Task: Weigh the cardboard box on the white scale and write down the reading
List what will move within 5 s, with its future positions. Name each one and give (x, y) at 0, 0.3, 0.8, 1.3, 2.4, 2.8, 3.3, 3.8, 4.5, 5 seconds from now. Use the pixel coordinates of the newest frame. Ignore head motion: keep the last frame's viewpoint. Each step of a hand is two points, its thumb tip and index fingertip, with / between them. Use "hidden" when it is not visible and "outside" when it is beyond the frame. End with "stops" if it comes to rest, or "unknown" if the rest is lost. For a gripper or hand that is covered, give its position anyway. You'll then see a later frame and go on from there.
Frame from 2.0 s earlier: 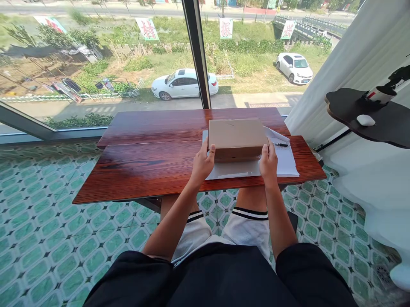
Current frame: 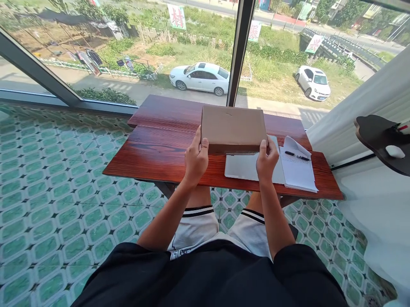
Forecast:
brown cardboard box: (233, 130) (217, 128) (198, 131) (195, 134) (196, 136) (195, 136) (196, 135) (195, 136) (199, 136) (199, 136)
left hand: (206, 137)/(202, 126) (189, 137)/(186, 125) (170, 138)/(168, 129) (168, 141)/(168, 132) (168, 143)/(169, 134) (168, 140)/(169, 133) (167, 140)/(167, 133) (167, 142)/(164, 132) (189, 144)/(188, 131) (240, 163)/(254, 156)
right hand: (265, 141)/(263, 135) (249, 140)/(248, 134) (230, 140)/(230, 136) (225, 142)/(227, 139) (224, 141)/(226, 139) (223, 140)/(225, 138) (223, 140)/(224, 137) (222, 141)/(225, 135) (243, 145)/(238, 146) (263, 150)/(254, 155)

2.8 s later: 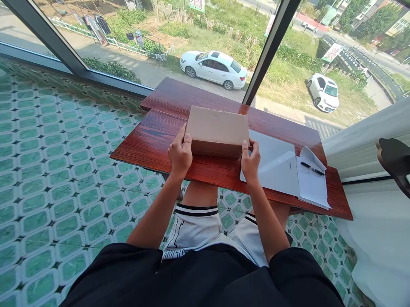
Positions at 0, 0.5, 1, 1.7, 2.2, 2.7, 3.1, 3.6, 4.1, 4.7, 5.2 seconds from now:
black pen: (312, 168) (312, 168) (312, 168) (312, 168) (312, 168) (312, 168) (312, 168) (312, 168) (312, 168) (310, 169) (344, 169)
left hand: (188, 133)/(188, 124) (187, 132)/(186, 124) (187, 134)/(183, 122) (213, 142)/(215, 127) (264, 170)/(281, 165) (293, 208)/(301, 208) (301, 221)/(303, 219) (306, 219)/(307, 217) (309, 220)/(313, 215) (305, 219)/(309, 213) (303, 219)/(307, 214)
right hand: (246, 142)/(245, 139) (246, 141)/(245, 138) (245, 142)/(246, 136) (267, 150)/(258, 150) (286, 159)/(273, 161) (301, 169)/(288, 172) (309, 174)/(296, 176) (322, 170)/(312, 170) (329, 168)/(322, 169) (313, 172)/(314, 169) (332, 170)/(334, 174)

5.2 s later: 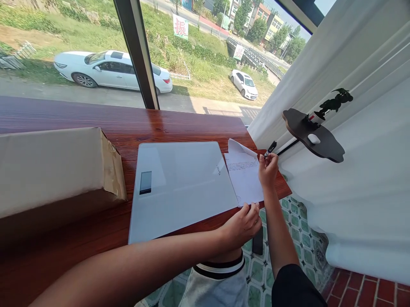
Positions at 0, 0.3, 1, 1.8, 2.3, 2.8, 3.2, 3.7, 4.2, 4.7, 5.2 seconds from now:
black pen: (269, 151) (277, 165) (268, 165) (267, 164) (267, 164) (267, 163) (271, 164) (263, 168) (251, 173) (248, 175) (246, 175)
left hand: (256, 226)/(257, 215) (256, 225)/(257, 214) (256, 224)/(257, 213) (256, 224)/(257, 213) (256, 224)/(256, 214) (256, 224)/(256, 213) (256, 224)/(256, 213) (255, 223)/(256, 213) (252, 223)/(252, 214) (250, 225)/(252, 217) (231, 242)/(242, 235)
right hand: (261, 156)/(265, 157) (262, 155)/(268, 164) (250, 161)/(254, 169) (250, 161)/(253, 169) (250, 160)/(252, 168) (251, 160)/(253, 168) (254, 158)/(254, 165) (258, 156)/(259, 154) (251, 162)/(247, 158) (245, 163)/(244, 163) (247, 161)/(243, 160)

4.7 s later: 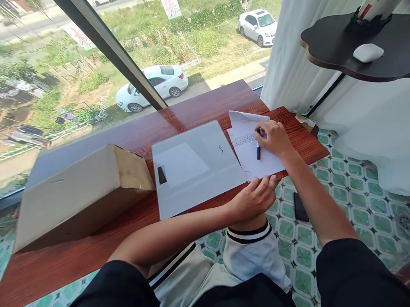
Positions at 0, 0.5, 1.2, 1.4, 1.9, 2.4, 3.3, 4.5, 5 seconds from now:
brown cardboard box: (85, 196) (85, 196) (85, 196) (85, 196) (85, 196) (85, 196) (57, 210) (111, 164) (167, 146)
left hand: (269, 197)/(271, 189) (246, 215)/(257, 208) (136, 226)/(144, 224) (135, 225)/(142, 220) (119, 232)/(123, 227) (5, 257)/outside (35, 233)/(43, 215) (69, 192)/(74, 167) (123, 171)/(124, 152)
right hand: (256, 133)/(257, 133) (257, 130)/(255, 130) (259, 130)/(260, 129) (260, 130)/(262, 127) (254, 129)/(258, 122) (132, 172)/(143, 153) (120, 179)/(132, 164) (179, 143)/(176, 131) (222, 133)/(215, 127)

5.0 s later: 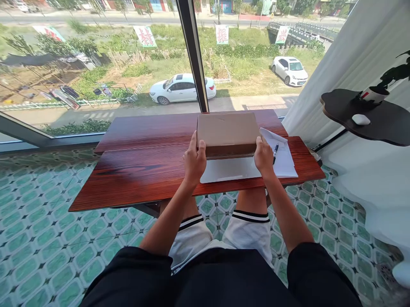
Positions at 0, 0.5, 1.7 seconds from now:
brown cardboard box: (228, 135) (235, 139) (235, 141)
left hand: (201, 140)/(197, 131) (208, 143)/(206, 134) (205, 147)/(206, 137)
right hand: (260, 137)/(252, 134) (265, 140)/(257, 146) (267, 141)/(262, 137)

